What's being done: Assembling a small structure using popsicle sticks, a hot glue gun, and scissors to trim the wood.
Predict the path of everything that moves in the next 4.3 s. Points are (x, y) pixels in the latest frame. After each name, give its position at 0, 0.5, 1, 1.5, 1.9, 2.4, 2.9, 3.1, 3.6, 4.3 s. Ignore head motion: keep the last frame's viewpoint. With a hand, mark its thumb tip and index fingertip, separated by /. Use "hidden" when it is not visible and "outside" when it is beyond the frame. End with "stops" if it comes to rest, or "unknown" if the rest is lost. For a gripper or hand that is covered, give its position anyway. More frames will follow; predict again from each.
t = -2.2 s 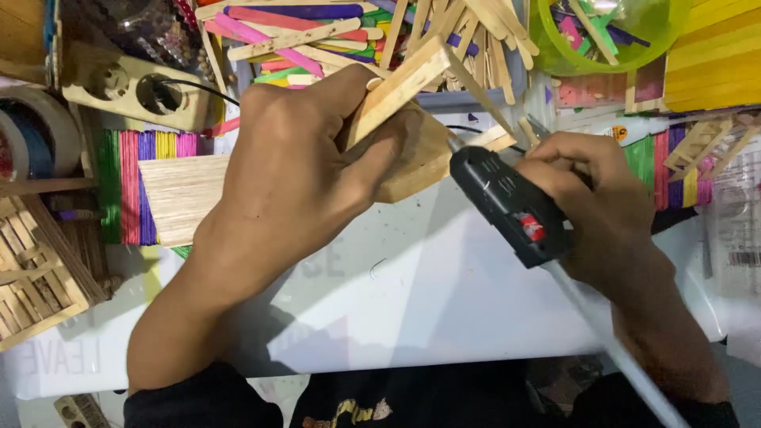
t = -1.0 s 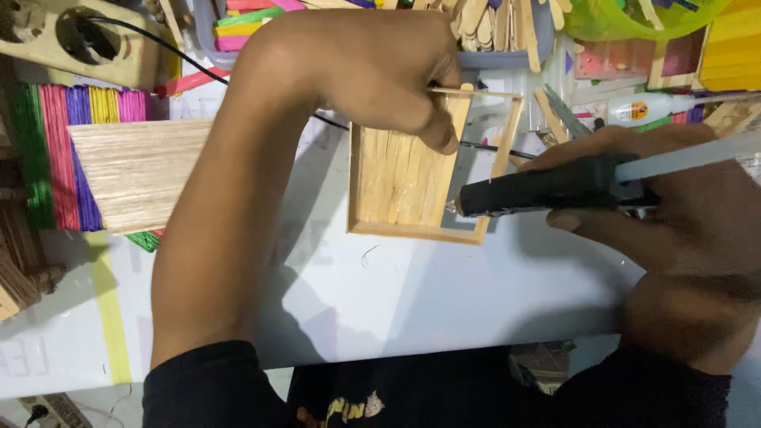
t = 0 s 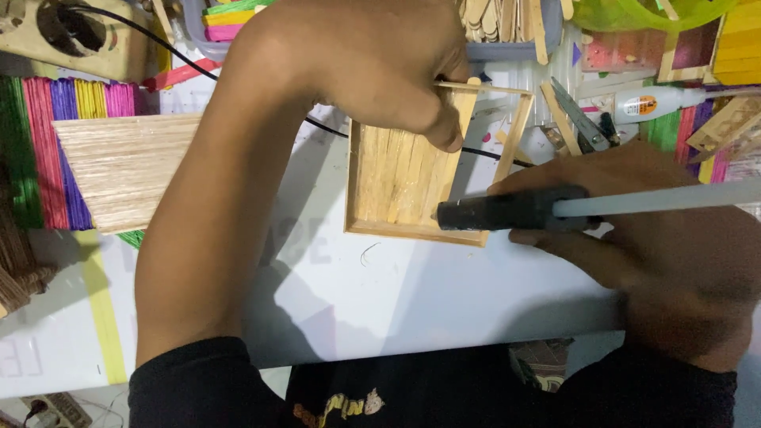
popsicle stick tray frame: (424, 166) (425, 166) (425, 165) (426, 165) (426, 163) (429, 151) (426, 153) (427, 155) (428, 150) (427, 148)
black hot glue gun: (514, 210) (516, 214) (522, 206) (513, 222) (513, 194) (528, 182) (520, 193) (522, 191) (516, 202) (518, 194)
left hand: (446, 145)/(394, 96) (448, 143)/(394, 75) (447, 146)/(392, 93) (447, 145)/(395, 111) (447, 142)/(393, 101) (448, 131)/(399, 90) (449, 132)/(397, 89) (448, 134)/(396, 83) (447, 128)/(401, 71) (449, 125)/(397, 62)
right hand: (512, 231)/(483, 191) (521, 245)/(489, 193) (532, 232)/(505, 179) (514, 239)/(482, 209) (527, 230)/(499, 179) (533, 214)/(503, 173) (527, 226)/(496, 186) (529, 224)/(502, 179) (523, 229)/(499, 195) (527, 227)/(508, 169)

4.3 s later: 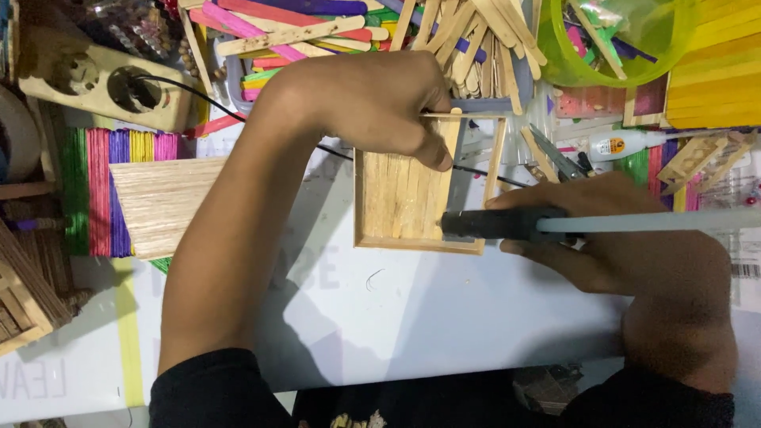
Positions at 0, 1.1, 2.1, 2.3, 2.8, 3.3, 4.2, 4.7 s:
black hot glue gun: (505, 224) (511, 221) (523, 207) (526, 205) (532, 202) (544, 194) (574, 172) (584, 175)
left hand: (442, 166)/(397, 118) (444, 170)/(399, 132) (443, 169)/(400, 137) (441, 167)/(400, 137) (439, 165)/(400, 133) (443, 162)/(399, 133) (442, 161)/(395, 118) (441, 161)/(394, 114)
right hand: (515, 253)/(495, 202) (519, 248)/(498, 202) (529, 243)/(513, 192) (533, 239)/(537, 179) (548, 224)/(550, 172) (546, 222)/(617, 134) (602, 192)/(675, 101) (609, 189)/(733, 58)

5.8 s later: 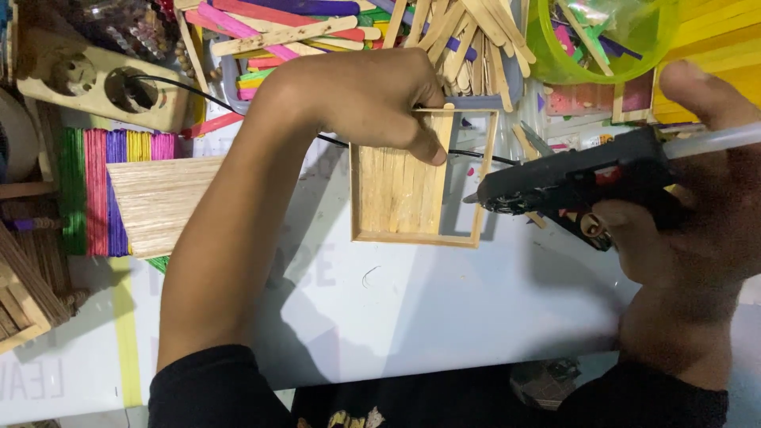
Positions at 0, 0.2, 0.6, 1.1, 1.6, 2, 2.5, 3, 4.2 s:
black hot glue gun: (577, 176) (573, 176) (571, 176) (564, 175) (518, 192) (510, 188) (499, 203) (504, 197) (517, 195)
left hand: (437, 161)/(390, 112) (437, 161)/(390, 115) (437, 162)/(390, 116) (439, 164)/(392, 118) (440, 164)/(395, 128) (440, 165)/(399, 139) (438, 164)/(400, 145) (437, 165)/(396, 141) (439, 167)/(393, 133)
right hand: (604, 200)/(679, 81) (596, 206)/(659, 96) (606, 206)/(691, 133) (608, 198)/(654, 145) (540, 220)/(565, 159) (530, 210)/(550, 161) (514, 219)/(534, 182) (520, 213)/(542, 167) (535, 213)/(571, 156)

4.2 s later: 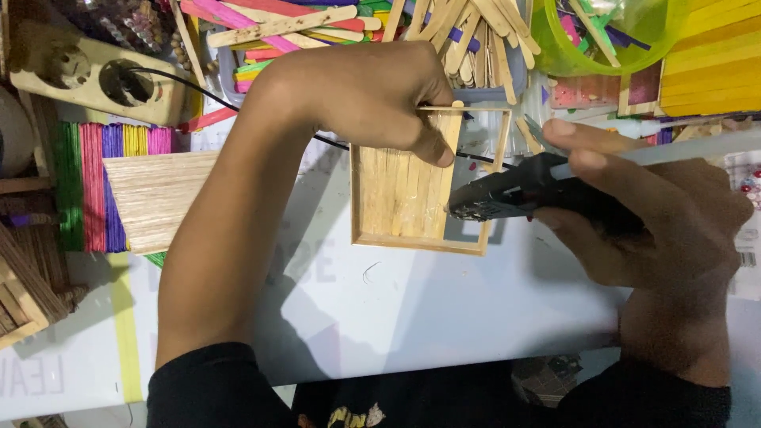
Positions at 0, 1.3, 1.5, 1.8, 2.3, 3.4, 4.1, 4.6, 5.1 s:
black hot glue gun: (520, 190) (519, 187) (526, 175) (526, 171) (520, 188) (503, 211) (527, 185) (532, 170) (530, 169)
right hand: (539, 209)/(576, 151) (549, 213)/(576, 156) (557, 206)/(593, 147) (553, 206)/(592, 147) (542, 217)/(579, 160) (524, 231)/(545, 184) (547, 211)/(599, 145) (547, 197)/(611, 126) (551, 194)/(612, 129)

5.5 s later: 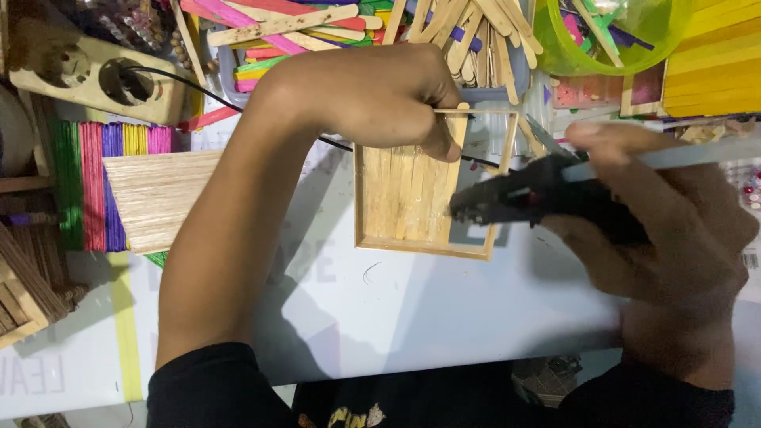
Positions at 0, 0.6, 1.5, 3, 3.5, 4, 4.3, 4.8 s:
popsicle stick tray frame: (430, 184) (430, 185) (431, 170) (436, 169) (430, 132) (336, 76) (321, 88) (363, 213)
black hot glue gun: (529, 193) (510, 199) (579, 154) (608, 145) (566, 187) (530, 222) (486, 211) (569, 175)
left hand: (448, 155)/(398, 123) (447, 156)/(402, 130) (453, 143)/(396, 101) (446, 132)/(400, 110) (444, 78)/(385, 81) (268, 16)/(267, 70) (260, 42)/(270, 83) (329, 180)/(312, 198)
right hand: (542, 217)/(588, 149) (526, 220)/(560, 164) (621, 190)/(690, 89) (646, 164)/(682, 99) unknown

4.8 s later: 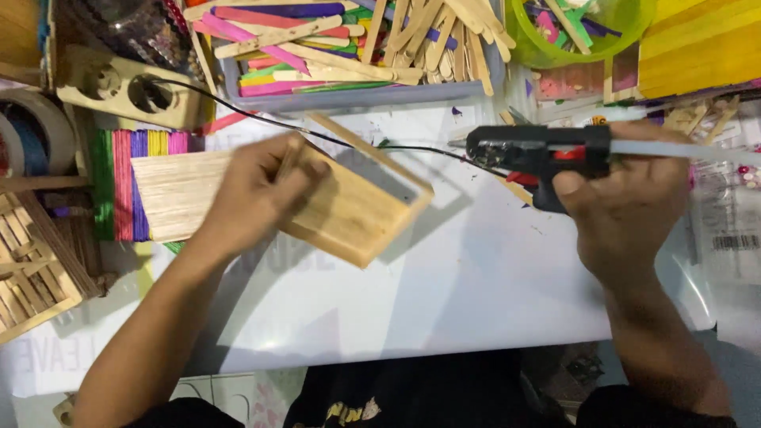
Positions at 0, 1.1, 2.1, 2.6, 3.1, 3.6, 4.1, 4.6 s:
popsicle stick tray frame: (351, 196) (393, 207) stops
black hot glue gun: (541, 155) (545, 120) (516, 119) (519, 121) (566, 83) (508, 218) (472, 191) (459, 182)
left hand: (321, 167)/(306, 184) (412, 231)/(407, 219) (506, 163)/(492, 144) (516, 163)/(509, 156) (565, 112)/(540, 142) (500, 233)/(490, 244) (462, 202)/(444, 240) (452, 194)/(439, 234)
right hand: (568, 172)/(613, 137) (568, 158)/(593, 124) (563, 242)/(542, 213) (572, 224)/(541, 230) (579, 201)/(546, 201) (525, 302)/(523, 285) (502, 272)/(500, 269) (497, 253)/(494, 256)

